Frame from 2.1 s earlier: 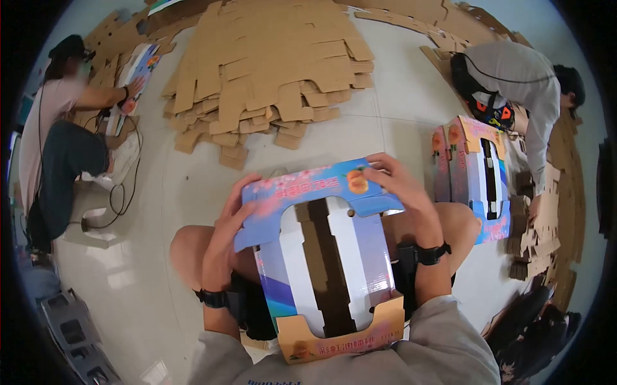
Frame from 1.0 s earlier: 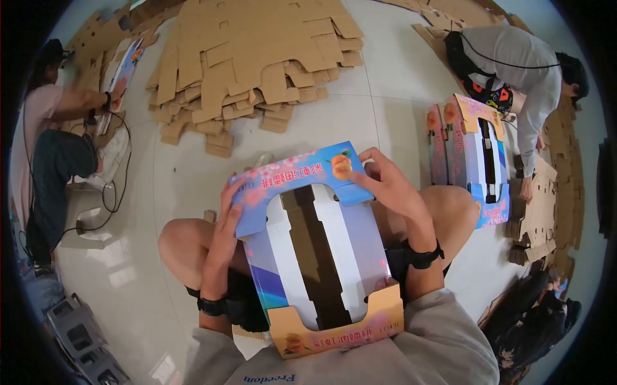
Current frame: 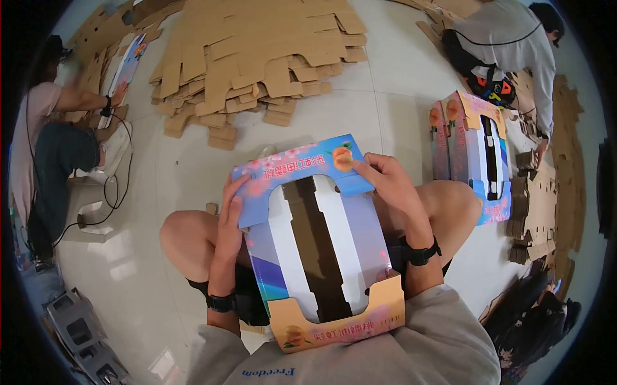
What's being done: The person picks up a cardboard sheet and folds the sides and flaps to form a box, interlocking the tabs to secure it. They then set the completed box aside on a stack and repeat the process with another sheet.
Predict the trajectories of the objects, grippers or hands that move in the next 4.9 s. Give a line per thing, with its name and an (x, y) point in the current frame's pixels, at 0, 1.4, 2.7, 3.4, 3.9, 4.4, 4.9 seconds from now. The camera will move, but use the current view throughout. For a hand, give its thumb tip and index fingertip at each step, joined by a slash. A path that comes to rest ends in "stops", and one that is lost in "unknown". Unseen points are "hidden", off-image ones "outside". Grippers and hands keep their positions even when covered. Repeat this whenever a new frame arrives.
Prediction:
left hand: (237, 195)/(249, 179) (233, 193)/(245, 177) (243, 217)/(248, 198) (229, 212)/(241, 190) (240, 206)/(237, 191) (289, 265)/(269, 219) (296, 270)/(286, 221)
right hand: (354, 164)/(370, 180) (348, 173)/(351, 151) (355, 158)/(348, 148) (354, 157)/(347, 149) (350, 161)/(347, 149) (368, 249)/(368, 180) (329, 257)/(345, 201)

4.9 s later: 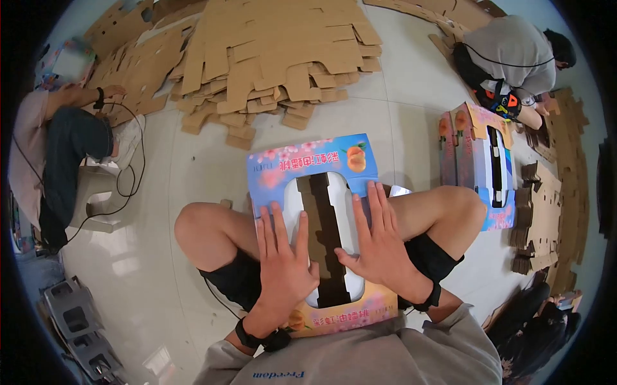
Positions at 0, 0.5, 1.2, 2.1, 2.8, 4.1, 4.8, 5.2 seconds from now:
colorful peach-print cardboard box: (322, 235) (319, 234) (331, 238) (519, 135) (505, 161) stops
peach-print cardboard sheet folding into a box: (278, 48) (278, 48) (278, 48) (278, 48) (303, 26) (298, 177) (324, 167) (333, 174)
left hand: (308, 262)/(303, 213) (308, 249)/(292, 210) (286, 273)/(259, 229) (291, 126)/(290, 114) (273, 82)/(264, 89) (239, 294)/(226, 281) (231, 266)/(204, 251) (244, 258)/(216, 226)
right hand: (341, 251)/(358, 197) (343, 245)/(357, 201) (302, 329)/(306, 272) (514, 180)/(529, 150) (494, 197)/(509, 165) (361, 271)/(377, 237) (435, 257)/(445, 236) (414, 221)/(430, 203)

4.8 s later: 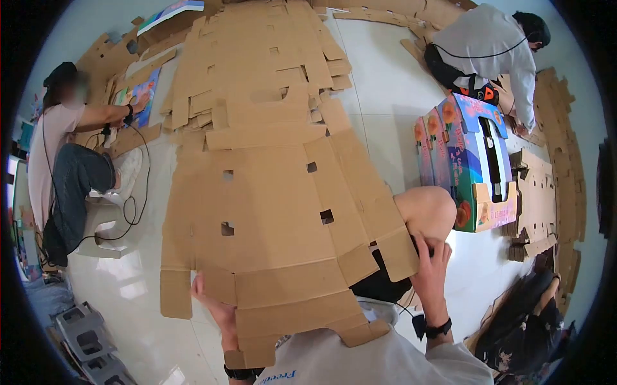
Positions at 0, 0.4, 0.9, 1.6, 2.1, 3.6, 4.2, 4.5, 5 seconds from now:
peach-print cardboard sheet folding into a box: (275, 202) (274, 204) (276, 202) (299, 207) (295, 204) (300, 220) (305, 226) (302, 227) (299, 221)
left hand: (230, 279)/(206, 268) (239, 271)/(214, 246) (263, 278)/(253, 247) (295, 282)/(288, 261) (223, 291)/(225, 278) (331, 309)/(351, 298) (322, 301)/(340, 296) (264, 269)/(279, 253) (261, 290)/(257, 277)
right hand: (411, 258)/(417, 238) (384, 227)/(399, 210) (370, 218)/(373, 204) (340, 256)/(336, 246) (350, 251)/(380, 207) (366, 268)/(365, 242) (378, 319)/(365, 293) (362, 284)/(378, 258) (367, 276)/(366, 251)

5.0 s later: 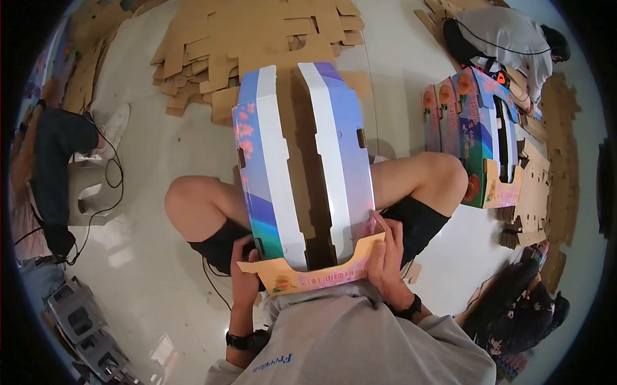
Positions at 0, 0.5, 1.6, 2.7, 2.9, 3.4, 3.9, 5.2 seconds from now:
peach-print cardboard sheet folding into a box: (306, 175) (305, 172) (308, 168) (310, 196) (315, 199) (307, 198) (308, 202) (319, 198)
left hand: (256, 254)/(252, 239) (256, 242)/(253, 227) (259, 244)/(251, 223) (279, 114)/(266, 88) (280, 113)/(271, 108) (270, 110)/(261, 122) (261, 100)/(252, 119) (339, 119)/(315, 93)
right hand: (376, 241)/(377, 214) (371, 224)/(374, 201) (370, 223)/(367, 205) (317, 126)/(313, 100) (325, 126)/(323, 108) (375, 80)/(370, 76) (340, 68)/(314, 78) (352, 97)/(344, 93)

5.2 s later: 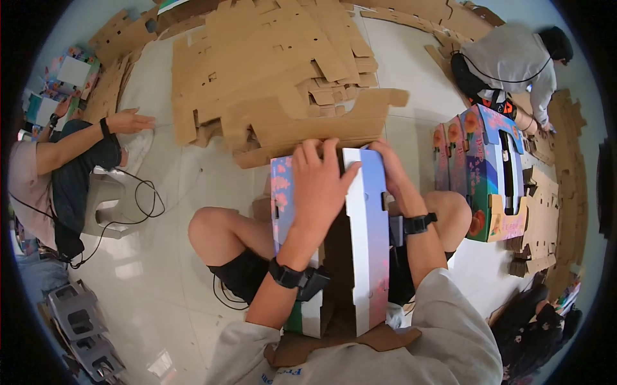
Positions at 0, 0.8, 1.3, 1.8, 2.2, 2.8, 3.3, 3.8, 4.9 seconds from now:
peach-print cardboard sheet folding into a box: (333, 236) (338, 252) (331, 243) (331, 238) (332, 235) (331, 238) (333, 239) (334, 239) (332, 244)
left hand: (353, 165)/(333, 141) (235, 163)/(253, 153) (259, 151)/(264, 143) (267, 156)/(268, 154) (274, 153)/(273, 142) (302, 155)/(292, 162) (284, 152)/(278, 143) (305, 152)/(298, 147) (303, 180)/(269, 159)
right hand: (366, 142)/(358, 138) (382, 160)/(377, 148) (356, 150)/(361, 135) (349, 151)/(342, 147) (351, 146)/(341, 149) (348, 148)/(344, 161) (341, 148)/(339, 160) (335, 152)/(342, 162) (338, 170)/(355, 138)

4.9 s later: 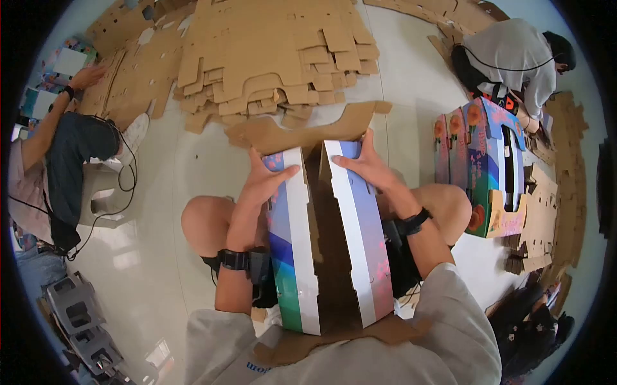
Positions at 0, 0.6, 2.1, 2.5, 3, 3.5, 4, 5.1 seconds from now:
left hand: (299, 168)/(265, 145) (298, 165)/(247, 139) (293, 155)/(270, 141) (260, 154)/(264, 146) (270, 168)/(269, 154) (268, 170)/(266, 153) (261, 170)/(260, 151) (312, 213)/(314, 172)
right hand: (336, 158)/(354, 126) (334, 184)/(339, 156) (351, 252)/(353, 249) (391, 131)/(374, 135) (386, 162)/(394, 165) (377, 161)/(380, 175) (366, 168)/(374, 167) (336, 227)/(356, 174)

